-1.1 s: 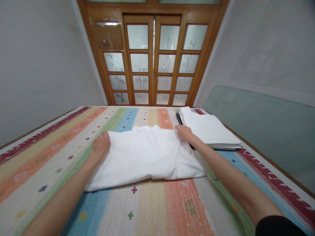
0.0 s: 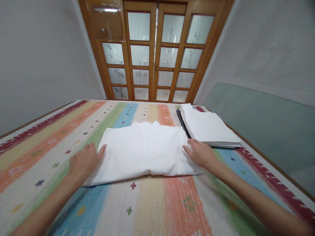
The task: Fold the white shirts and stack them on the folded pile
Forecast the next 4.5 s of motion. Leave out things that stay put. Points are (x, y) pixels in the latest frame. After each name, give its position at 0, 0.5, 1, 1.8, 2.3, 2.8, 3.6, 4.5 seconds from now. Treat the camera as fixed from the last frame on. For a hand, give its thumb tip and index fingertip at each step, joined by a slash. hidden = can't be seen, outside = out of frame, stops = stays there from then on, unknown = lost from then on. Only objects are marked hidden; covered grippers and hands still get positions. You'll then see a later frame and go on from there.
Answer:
left hand: (104, 147)/(93, 152) (95, 165)/(84, 175) (95, 168)/(89, 172) (99, 155)/(93, 160) (98, 152)/(92, 157) (99, 154)/(93, 157) (105, 137)/(100, 140) (149, 164)/(147, 149)
right hand: (184, 146)/(189, 146) (191, 158)/(199, 165) (194, 158)/(200, 165) (193, 149)/(194, 151) (188, 147)/(192, 147) (192, 145)/(192, 147) (183, 134)/(181, 132) (154, 171)/(150, 155)

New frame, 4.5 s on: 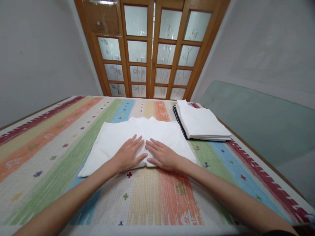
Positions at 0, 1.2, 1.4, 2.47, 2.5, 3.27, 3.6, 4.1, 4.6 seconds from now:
left hand: (145, 155)/(143, 142) (92, 173)/(83, 176) (90, 170)/(81, 177) (89, 163)/(85, 168) (90, 163)/(85, 169) (95, 149)/(90, 155) (94, 151)/(89, 156) (115, 142)/(115, 136) (115, 153)/(113, 139)
right hand: (149, 161)/(146, 147) (193, 162)/(193, 165) (194, 160)/(194, 165) (189, 151)/(192, 156) (189, 151)/(192, 156) (186, 144)/(190, 147) (187, 144)/(190, 148) (166, 143)/(165, 138) (172, 142)/(175, 134)

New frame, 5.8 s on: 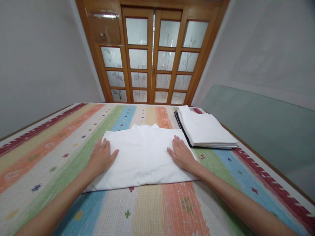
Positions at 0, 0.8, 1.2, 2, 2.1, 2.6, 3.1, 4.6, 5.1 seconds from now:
left hand: (118, 150)/(111, 142) (127, 141)/(119, 133) (149, 186)/(147, 153) (85, 177)/(87, 169) (82, 177)/(81, 177) (88, 188)/(75, 196) (88, 185)/(75, 197) (138, 181)/(144, 165) (159, 183)/(161, 164)
right hand: (167, 149)/(171, 140) (160, 141)/(167, 133) (153, 192)/(149, 156) (192, 172)/(187, 157) (194, 172)/(192, 159) (200, 171)/(206, 178) (200, 170)/(205, 179) (159, 151)/(156, 143) (137, 137)/(140, 130)

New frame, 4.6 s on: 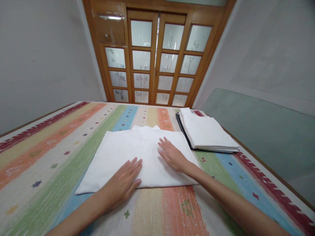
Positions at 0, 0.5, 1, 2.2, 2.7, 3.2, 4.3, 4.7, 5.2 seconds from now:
white shirt: (143, 156) (143, 156) (142, 156) (138, 155) (137, 155) (134, 156) (133, 155) (139, 158) (141, 159)
left hand: (138, 182)/(144, 165) (160, 185)/(162, 165) (163, 192)/(160, 167) (116, 147)/(117, 145) (118, 142)/(111, 134) (111, 134)/(111, 131) (107, 135)/(100, 135) (116, 124)/(109, 118) (129, 152)/(128, 141)
right hand: (160, 152)/(157, 144) (138, 137)/(141, 131) (138, 134)/(142, 128) (155, 136)/(161, 128) (153, 137)/(154, 124) (155, 129)/(155, 125) (166, 128)/(167, 128) (171, 124)/(171, 121) (157, 146)/(155, 138)

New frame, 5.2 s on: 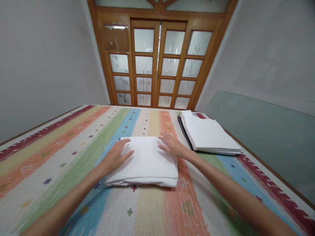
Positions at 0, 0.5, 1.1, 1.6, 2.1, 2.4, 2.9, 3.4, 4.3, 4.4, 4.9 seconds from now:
white shirt: (144, 159) (144, 161) (144, 161) (144, 159) (145, 161) (147, 171) stops
left hand: (132, 152)/(131, 142) (140, 186)/(145, 165) (143, 151)/(144, 144) (139, 146)/(140, 138) (130, 143)/(127, 145) (125, 164)/(117, 175) (130, 157)/(126, 158) (129, 156)/(126, 157) (128, 167)/(119, 171) (126, 167)/(119, 170) (137, 178)/(138, 167)
right hand: (159, 147)/(157, 139) (165, 154)/(166, 142) (150, 189)/(144, 164) (164, 184)/(153, 175) (178, 155)/(175, 154) (175, 148)/(175, 152) (168, 154)/(171, 154) (165, 148)/(163, 145) (161, 166)/(156, 156) (161, 166)/(157, 157) (173, 141)/(175, 135)

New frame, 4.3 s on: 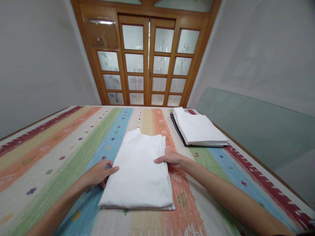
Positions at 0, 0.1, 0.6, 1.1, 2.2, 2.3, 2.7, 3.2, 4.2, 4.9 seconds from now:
white shirt: (140, 169) (139, 170) (140, 170) (140, 170) (140, 170) (140, 170) (140, 170) (140, 172) (177, 145) (206, 116)
left hand: (121, 168)/(113, 173) (119, 168)/(112, 172) (131, 178)/(132, 167) (147, 203)/(150, 169) (138, 140)/(136, 133) (134, 142)/(130, 134) (121, 161)/(118, 155) (118, 166)/(113, 164) (160, 147)/(157, 137) (194, 117)/(189, 108)
right hand: (154, 164)/(149, 154) (155, 163)/(151, 156) (166, 138)/(167, 132) (148, 207)/(143, 167) outside/(141, 199) (160, 233)/(144, 197) (170, 192)/(163, 171) (166, 163)/(168, 161) (188, 137)/(185, 128) (212, 111)/(215, 104)

